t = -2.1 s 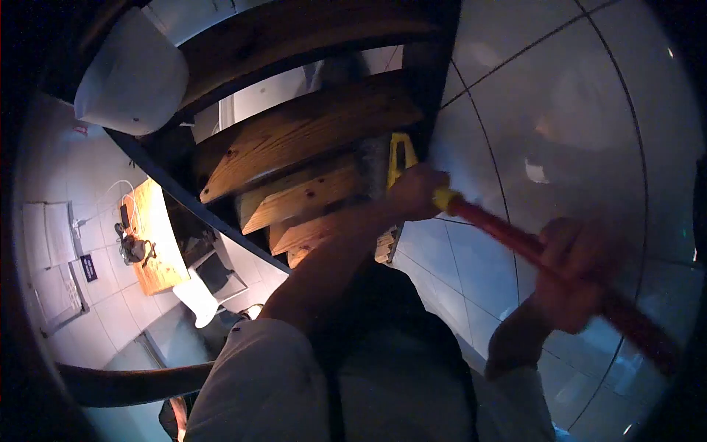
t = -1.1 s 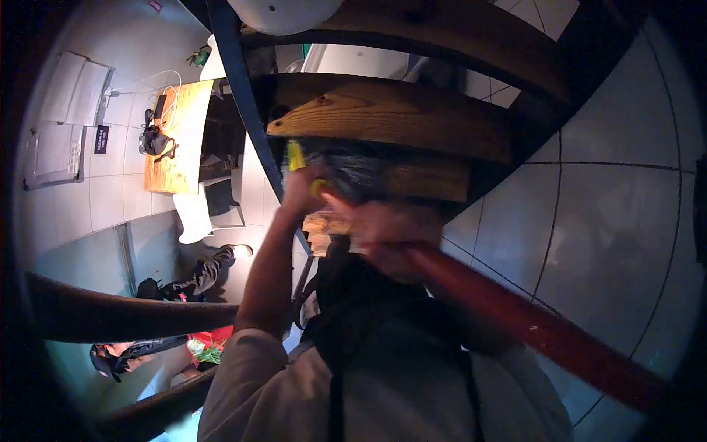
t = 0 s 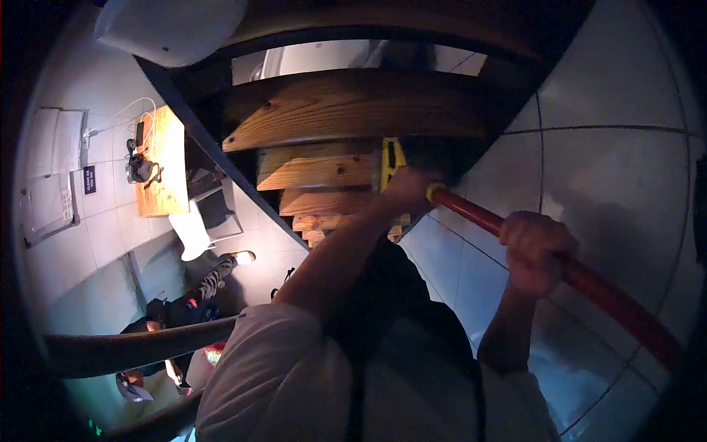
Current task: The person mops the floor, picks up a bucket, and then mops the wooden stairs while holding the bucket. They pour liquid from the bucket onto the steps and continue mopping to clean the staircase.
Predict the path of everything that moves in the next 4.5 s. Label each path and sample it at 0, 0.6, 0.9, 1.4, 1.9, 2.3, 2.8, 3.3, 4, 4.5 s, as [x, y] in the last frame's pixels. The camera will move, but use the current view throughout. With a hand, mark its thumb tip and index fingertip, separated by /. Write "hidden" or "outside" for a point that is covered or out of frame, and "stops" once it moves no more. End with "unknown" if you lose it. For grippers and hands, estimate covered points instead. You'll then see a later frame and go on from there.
mop with red handle and yellow head: [436, 193] [277, 189] [400, 190] [454, 191] [267, 192] [368, 192] [488, 188] [301, 196] [423, 194] [486, 215]
left hand: [440, 204]/[439, 183] [306, 186]/[293, 174] [420, 196]/[414, 172] [461, 202]/[455, 184] [291, 183]/[279, 177] [391, 200]/[384, 176] [486, 198]/[483, 182] [336, 194]/[330, 173] [442, 197]/[433, 176] [486, 218]/[482, 203]
right hand: [538, 255]/[530, 257] [299, 205]/[311, 212] [484, 228]/[485, 242] [561, 236]/[555, 240] [283, 198]/[292, 201] [464, 239]/[457, 244] [587, 214]/[582, 224] [348, 221]/[353, 223] [531, 220]/[528, 228] [583, 269]/[578, 276]

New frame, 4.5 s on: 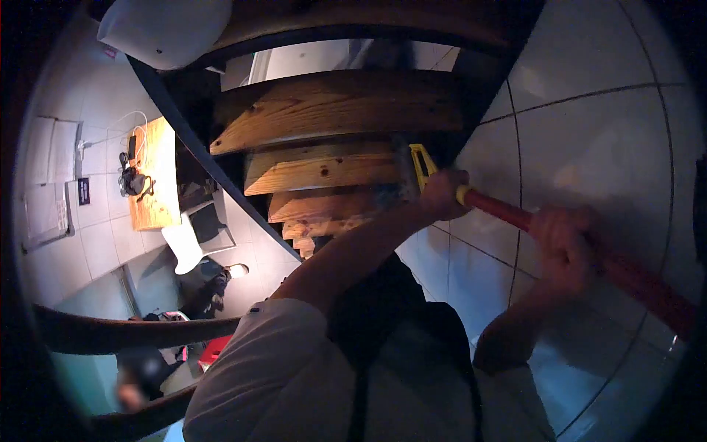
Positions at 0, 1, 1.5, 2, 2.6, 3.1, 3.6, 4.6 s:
mop with red handle and yellow head: [465, 196] [491, 308] [425, 237] [386, 225] [381, 222] [377, 211] [367, 216] [368, 194]
small white plastic bucket: [166, 27] [166, 27] [166, 27] [166, 27] [149, 29] [202, 200] [254, 184] [256, 179]
left hand: [469, 205]/[464, 190] [488, 319]/[485, 300] [421, 244]/[420, 235] [338, 179]/[303, 151] [140, 50]/[126, 53] [221, 250]/[205, 250] [275, 215]/[264, 214] [273, 206]/[255, 202]
right hand: [569, 229]/[565, 239] [587, 367]/[576, 377] [499, 303]/[495, 290] [451, 245]/[451, 251] [438, 205]/[440, 209] [456, 171]/[459, 178] [442, 184]/[445, 191] [465, 192]/[459, 201]

